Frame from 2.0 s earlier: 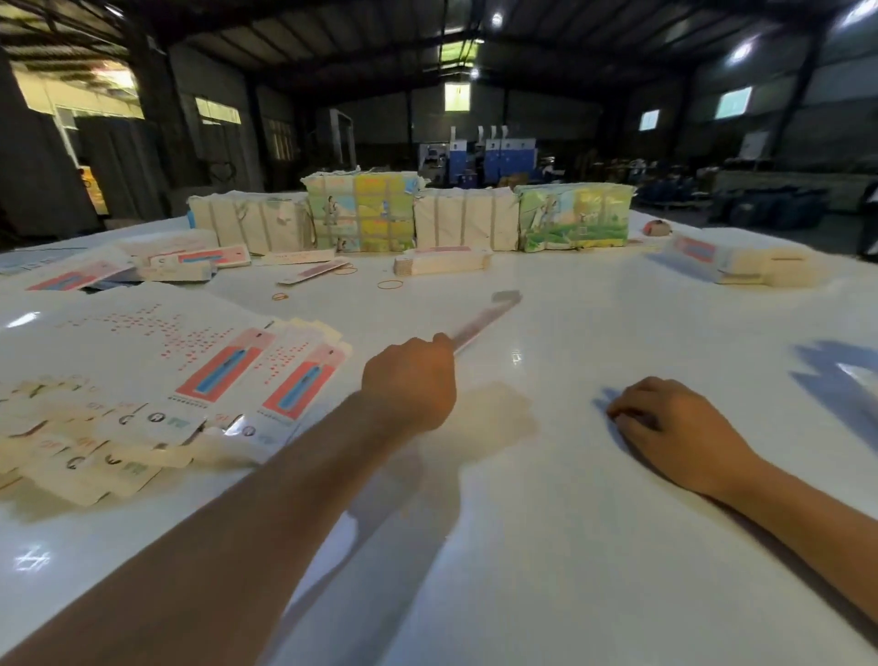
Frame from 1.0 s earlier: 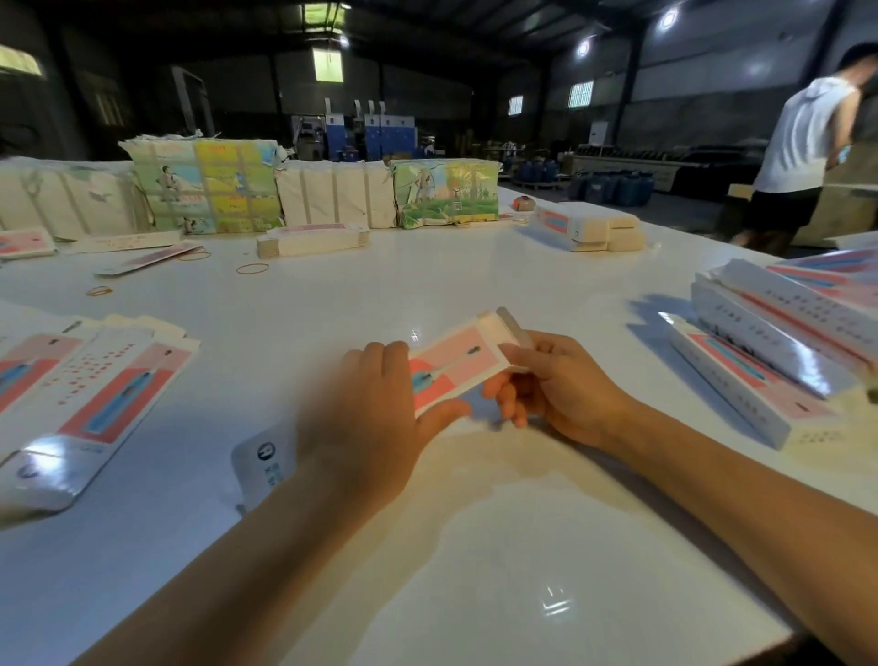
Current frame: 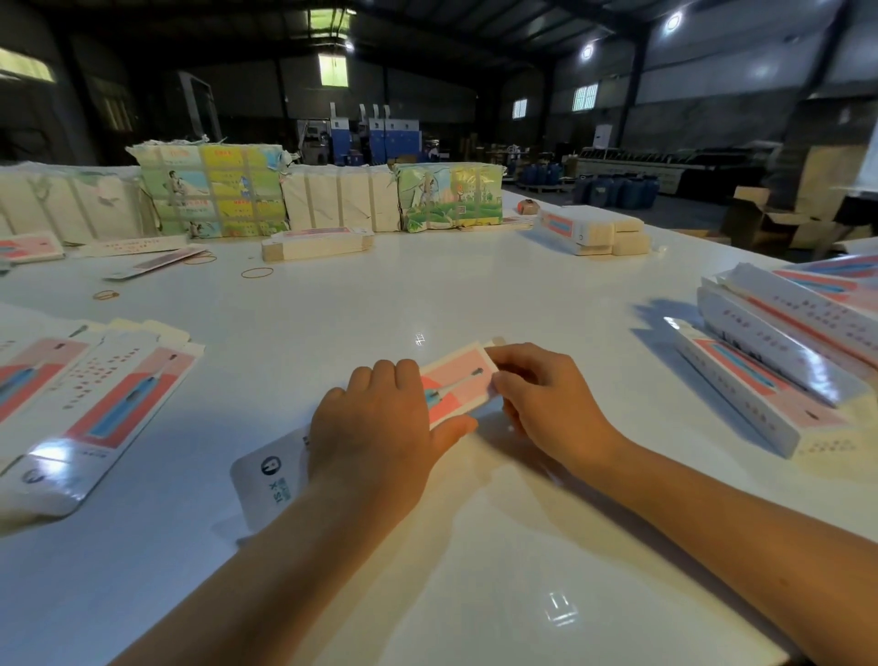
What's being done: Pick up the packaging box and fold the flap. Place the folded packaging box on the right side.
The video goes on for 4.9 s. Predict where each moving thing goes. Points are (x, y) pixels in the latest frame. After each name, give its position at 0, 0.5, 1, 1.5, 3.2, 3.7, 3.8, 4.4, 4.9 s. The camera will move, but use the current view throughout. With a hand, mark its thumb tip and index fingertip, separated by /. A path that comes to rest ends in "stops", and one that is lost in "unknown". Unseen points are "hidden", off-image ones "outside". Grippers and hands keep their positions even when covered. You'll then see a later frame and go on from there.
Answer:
white and pink toothbrush box: (377, 423) (376, 416) (384, 431) (387, 426) (392, 390) outside outside hidden hidden
left hand: (473, 424)/(416, 369) (468, 416)/(414, 358) (491, 415)/(427, 375) (485, 417)/(411, 411) (457, 418)/(396, 365) unknown
right hand: (497, 377)/(470, 368) (489, 352)/(493, 309) (482, 368)/(477, 363) (502, 361)/(472, 362) (470, 406)/(462, 340) outside outside (524, 308)/(509, 311) (509, 407)/(494, 407)

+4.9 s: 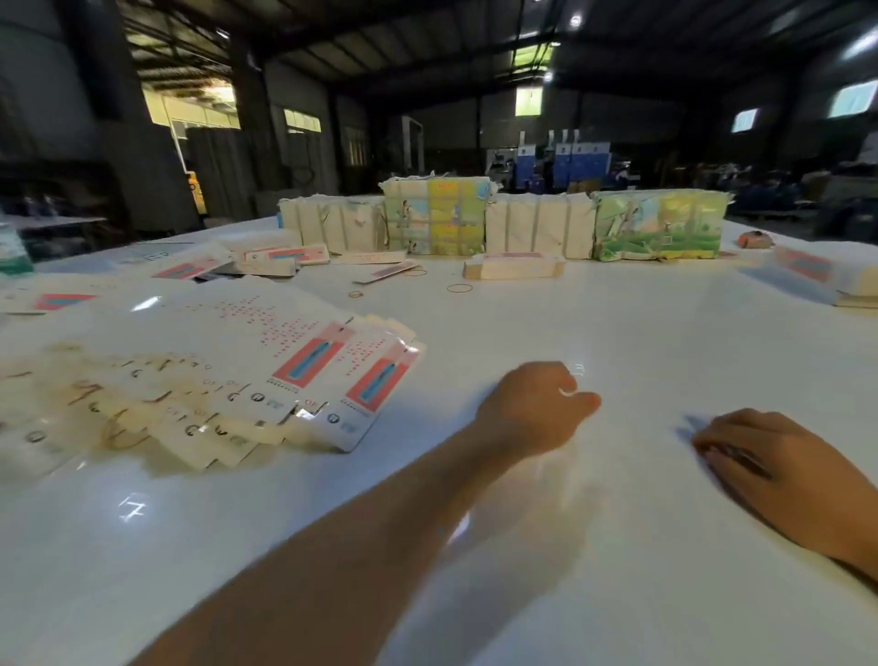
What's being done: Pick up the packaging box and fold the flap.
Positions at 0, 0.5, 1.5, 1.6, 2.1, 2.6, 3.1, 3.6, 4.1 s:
white and pink toothbrush box: (364, 380) (360, 385) (609, 472) (614, 475) (626, 450) (617, 437) (626, 433) (642, 438) (635, 435)
left hand: (597, 395)/(576, 391) (396, 394)/(346, 362) (585, 410)/(570, 438) (591, 412)/(574, 438) (677, 491)/(611, 420) (676, 465)/(614, 419) (694, 469)/(630, 411) (725, 465)/(642, 428) (713, 481)/(641, 408)
right hand: (717, 467)/(697, 461) (714, 468)/(693, 463) (758, 409)/(727, 424) (732, 417)/(724, 447) (740, 407)/(728, 430) (738, 408)/(724, 395) (731, 404)/(704, 405) (745, 379)/(735, 413) (752, 392)/(720, 383)

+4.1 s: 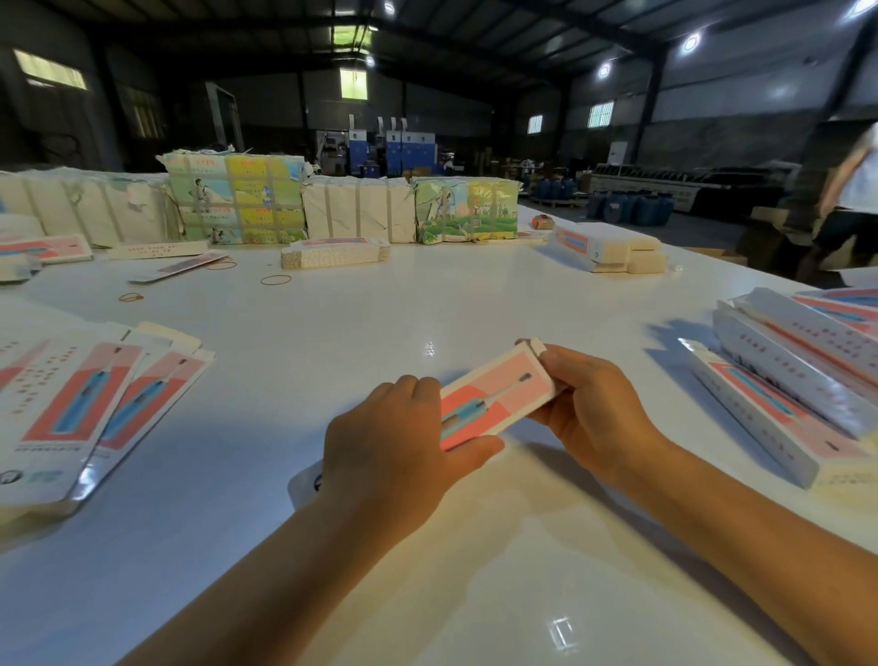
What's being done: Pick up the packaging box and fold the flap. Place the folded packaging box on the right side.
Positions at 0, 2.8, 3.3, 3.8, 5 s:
white and pink toothbrush box: (58, 406) (58, 406) (58, 406) (58, 406) (430, 426)

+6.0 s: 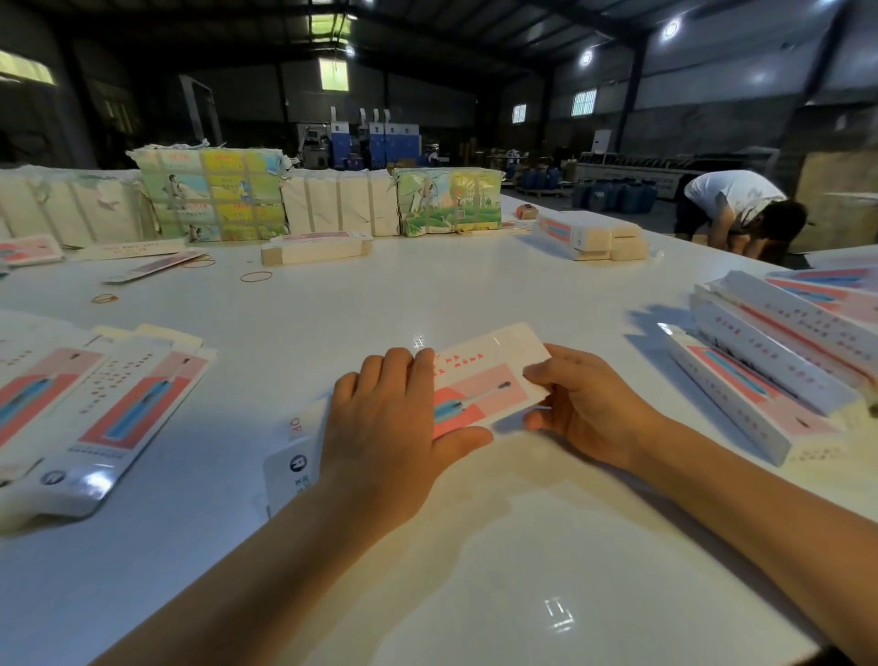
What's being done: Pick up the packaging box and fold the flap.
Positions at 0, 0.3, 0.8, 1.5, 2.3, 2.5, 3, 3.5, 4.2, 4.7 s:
white and pink toothbrush box: (412, 409) (411, 411) (393, 414) (403, 417) (397, 410) (380, 404) (391, 407) (388, 425) (395, 403) (378, 410)
left hand: (492, 417)/(429, 352) (484, 426)/(428, 377) (467, 421)/(409, 347) (485, 426)/(425, 350) (471, 416)/(414, 350) (453, 397)/(382, 360) (475, 403)/(401, 384) (489, 415)/(416, 403) (475, 404)/(415, 344) (455, 403)/(395, 368)
right hand: (520, 373)/(500, 361) (521, 384)/(495, 353) (520, 354)/(492, 364) (505, 410)/(488, 386) (493, 377)/(506, 386) (535, 344)/(543, 340) (514, 360)/(536, 297) (503, 377)/(484, 374) (476, 341)/(472, 328) (489, 330)/(458, 351)

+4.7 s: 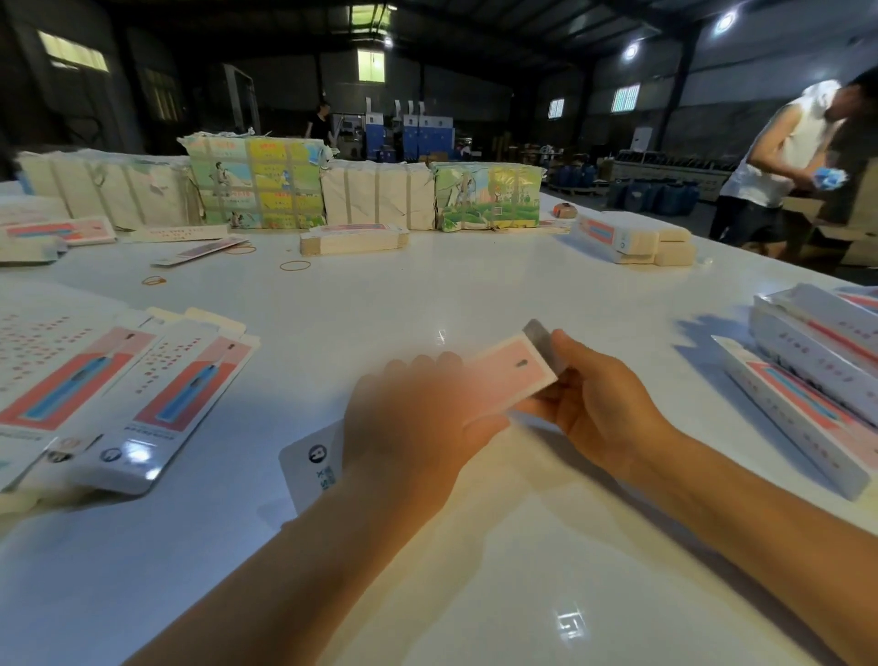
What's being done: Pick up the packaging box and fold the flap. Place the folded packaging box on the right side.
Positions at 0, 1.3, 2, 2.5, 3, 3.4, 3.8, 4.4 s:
white and pink toothbrush box: (425, 412) (432, 431) (417, 426) (406, 435) outside outside hidden hidden
left hand: (507, 412)/(442, 370) (514, 447)/(450, 398) (511, 416)/(449, 361) (516, 443)/(442, 403) (490, 468)/(511, 428) (516, 444)/(487, 446) (524, 449)/(509, 417) (303, 342)/(266, 328)
right hand: (540, 336)/(510, 357) (553, 363)/(533, 380) (537, 364)/(552, 395) (501, 450)/(480, 372) outside outside (550, 373)/(540, 379) (536, 414)/(532, 422)

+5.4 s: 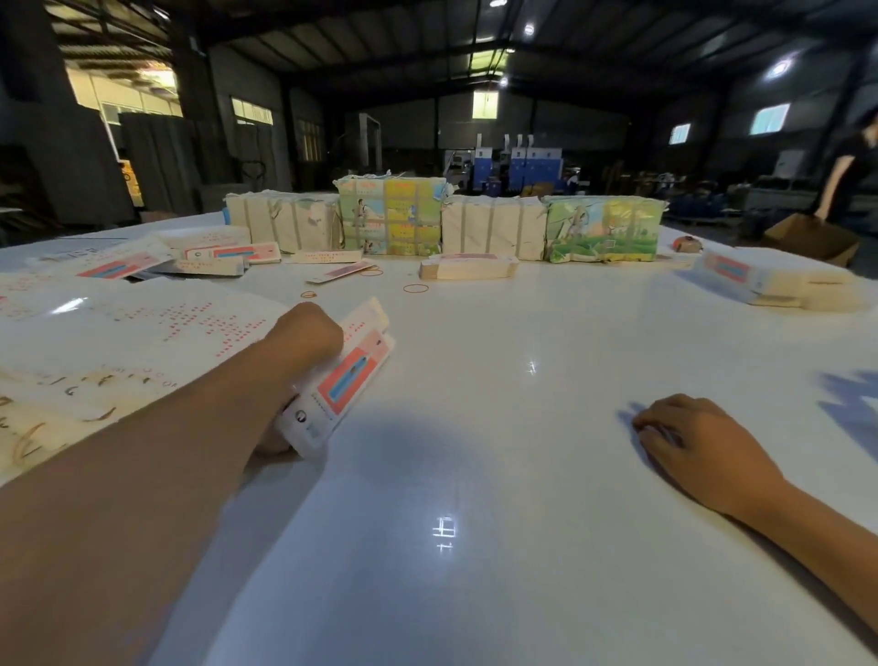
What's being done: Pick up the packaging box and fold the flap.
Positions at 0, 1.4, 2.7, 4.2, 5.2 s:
white and pink toothbrush box: (329, 378) (547, 422) (569, 412) (593, 414) (559, 393)
left hand: (332, 345)/(321, 346) (599, 442)/(541, 406) (636, 442)/(577, 394) (654, 462)/(590, 385) (597, 430)/(545, 395)
right hand: (648, 434)/(638, 445) (675, 382)/(660, 398) (651, 374)/(672, 348) (687, 368)/(658, 375) (643, 404)/(638, 358)

